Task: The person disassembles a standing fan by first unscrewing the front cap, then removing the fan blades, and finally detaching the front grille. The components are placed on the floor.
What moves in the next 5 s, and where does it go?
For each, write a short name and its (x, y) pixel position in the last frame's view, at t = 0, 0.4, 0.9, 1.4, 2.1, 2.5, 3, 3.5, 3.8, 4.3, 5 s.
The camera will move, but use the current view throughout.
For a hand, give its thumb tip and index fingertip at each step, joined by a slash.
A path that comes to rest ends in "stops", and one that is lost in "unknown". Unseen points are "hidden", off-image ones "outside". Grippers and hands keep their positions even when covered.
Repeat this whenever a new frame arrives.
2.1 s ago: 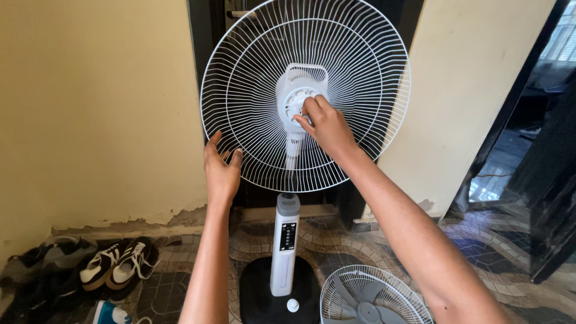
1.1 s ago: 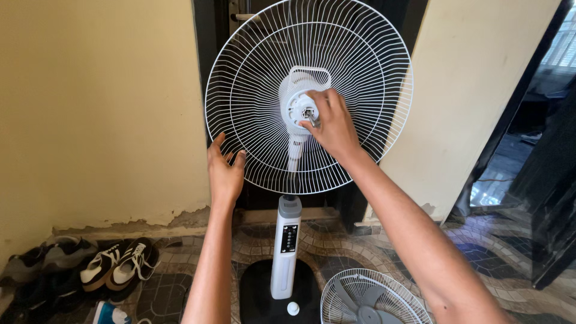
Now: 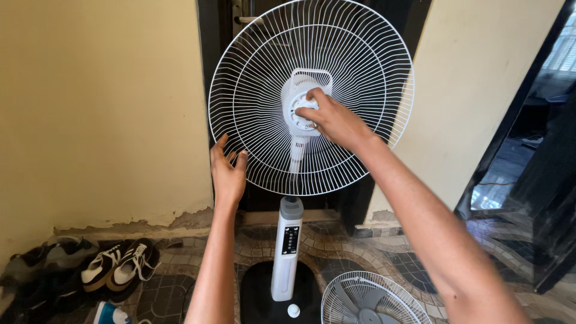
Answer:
right hand: (313, 124)/(297, 109) (287, 117)/(317, 102) (290, 116)/(316, 101) (295, 121)/(315, 101) (306, 124)/(309, 118) (303, 125)/(304, 116) (305, 123)/(308, 120) (304, 120)/(312, 121) (304, 123)/(310, 121) (306, 123)/(306, 117) (302, 125)/(315, 109)

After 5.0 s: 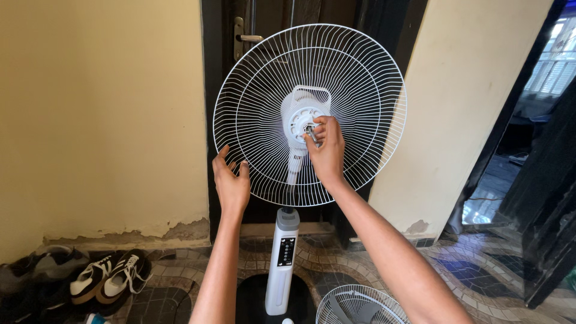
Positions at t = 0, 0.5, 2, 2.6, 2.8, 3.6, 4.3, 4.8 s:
left hand: (245, 163)/(224, 147) (243, 163)/(223, 147) (227, 175)/(218, 151) (227, 173)/(212, 155) (228, 171)/(213, 147) (230, 175)/(220, 149) (230, 175)/(219, 150) (226, 169)/(225, 152)
right hand: (304, 136)/(317, 121) (292, 130)/(315, 116) (297, 136)/(306, 116) (290, 130)/(315, 111) (299, 140)/(305, 115) (303, 142)/(298, 118) (306, 144)/(299, 116) (302, 143)/(302, 117)

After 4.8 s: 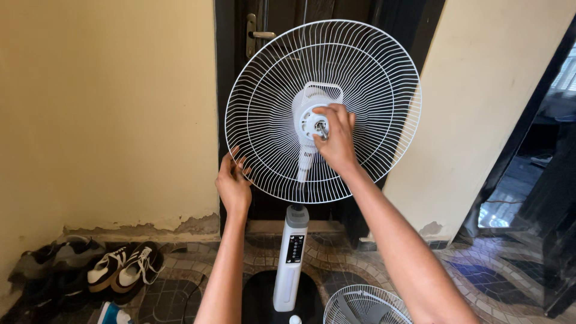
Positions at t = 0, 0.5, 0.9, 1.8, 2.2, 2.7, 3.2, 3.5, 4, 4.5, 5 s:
right hand: (315, 139)/(316, 113) (310, 130)/(336, 114) (311, 133)/(329, 111) (320, 135)/(326, 106) (306, 122)/(331, 108) (307, 124)/(333, 111) (307, 136)/(315, 110) (308, 121)/(331, 111) (306, 129)/(330, 111) (307, 137)/(326, 110) (310, 134)/(322, 110)

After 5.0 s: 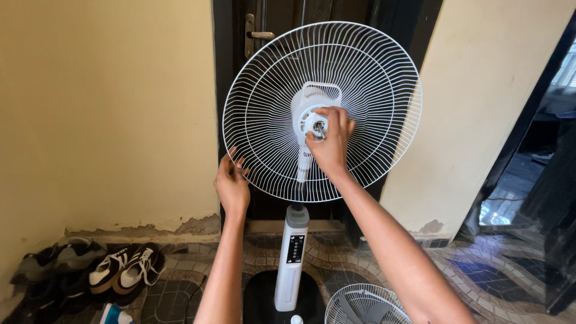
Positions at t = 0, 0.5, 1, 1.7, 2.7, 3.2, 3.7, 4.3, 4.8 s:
white plastic ring nut: (318, 125) (319, 124) (319, 128) (324, 139) (342, 204) (342, 228) (326, 251) (303, 274) (289, 321)
left hand: (236, 165)/(232, 149) (235, 166)/(233, 149) (235, 166)/(231, 149) (238, 164)/(229, 151) (278, 228)/(282, 220) (330, 226)/(340, 215) (314, 250)/(322, 238) (278, 259)/(275, 245) (279, 289)/(272, 280)
right hand: (309, 136)/(321, 112) (306, 131)/(330, 115) (304, 137)/(320, 111) (312, 147)/(323, 123) (339, 209)/(350, 188) (340, 234)/(349, 221) (351, 238)/(313, 243) (316, 273)/(299, 266) outside/(290, 313)

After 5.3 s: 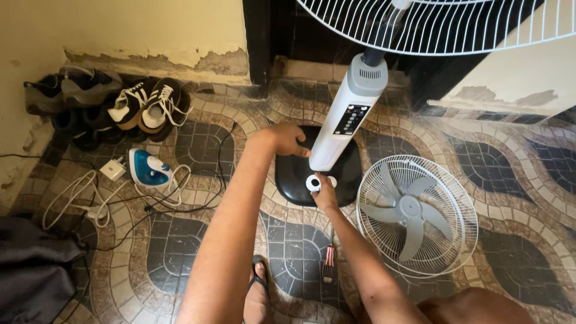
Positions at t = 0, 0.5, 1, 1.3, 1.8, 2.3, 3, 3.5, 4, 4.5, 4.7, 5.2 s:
white plastic ring nut: (314, 183) (315, 176) (334, 198) stops
white wire rear fan grille: (432, 20) (432, 20) (432, 20) (432, 20) outside outside outside (465, 19) (422, 94) (424, 110) (434, 157) (429, 152)
left hand: (307, 157)/(300, 138) (319, 146)/(314, 135) (412, 66)/(407, 40) unknown
right hand: (312, 192)/(316, 173) (323, 175)/(322, 163) (401, 90)/(401, 81) outside outside outside outside outside outside/(564, 121) outside/(572, 134) outside outside/(573, 119)

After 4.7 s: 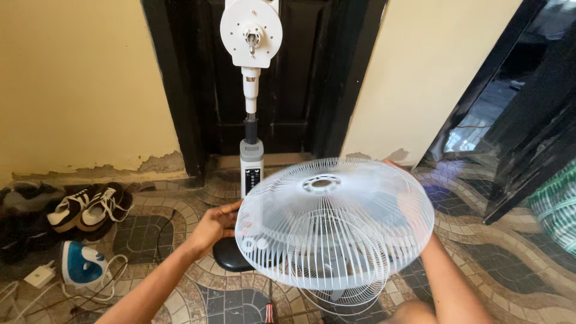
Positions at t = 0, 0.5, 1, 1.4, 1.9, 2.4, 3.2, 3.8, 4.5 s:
white wire rear fan grille: (328, 207) (325, 204) (320, 199) (322, 198) (311, 208) (310, 205) (306, 208) (320, 195) (331, 189)
left hand: (236, 220)/(246, 202) (250, 215)/(238, 195) (250, 216)/(235, 189) (251, 212)/(230, 180) (302, 233)/(311, 203) (301, 228)/(307, 198) (295, 227)/(307, 205) (227, 182)/(244, 200) (269, 219)/(262, 202)
right hand: (391, 172)/(387, 163) (394, 170)/(386, 164) (404, 160)/(398, 176) (408, 157)/(406, 174) (393, 155)/(394, 173) (394, 154)/(396, 173) (389, 153)/(390, 173) (408, 151)/(407, 176) (411, 170)/(407, 159)

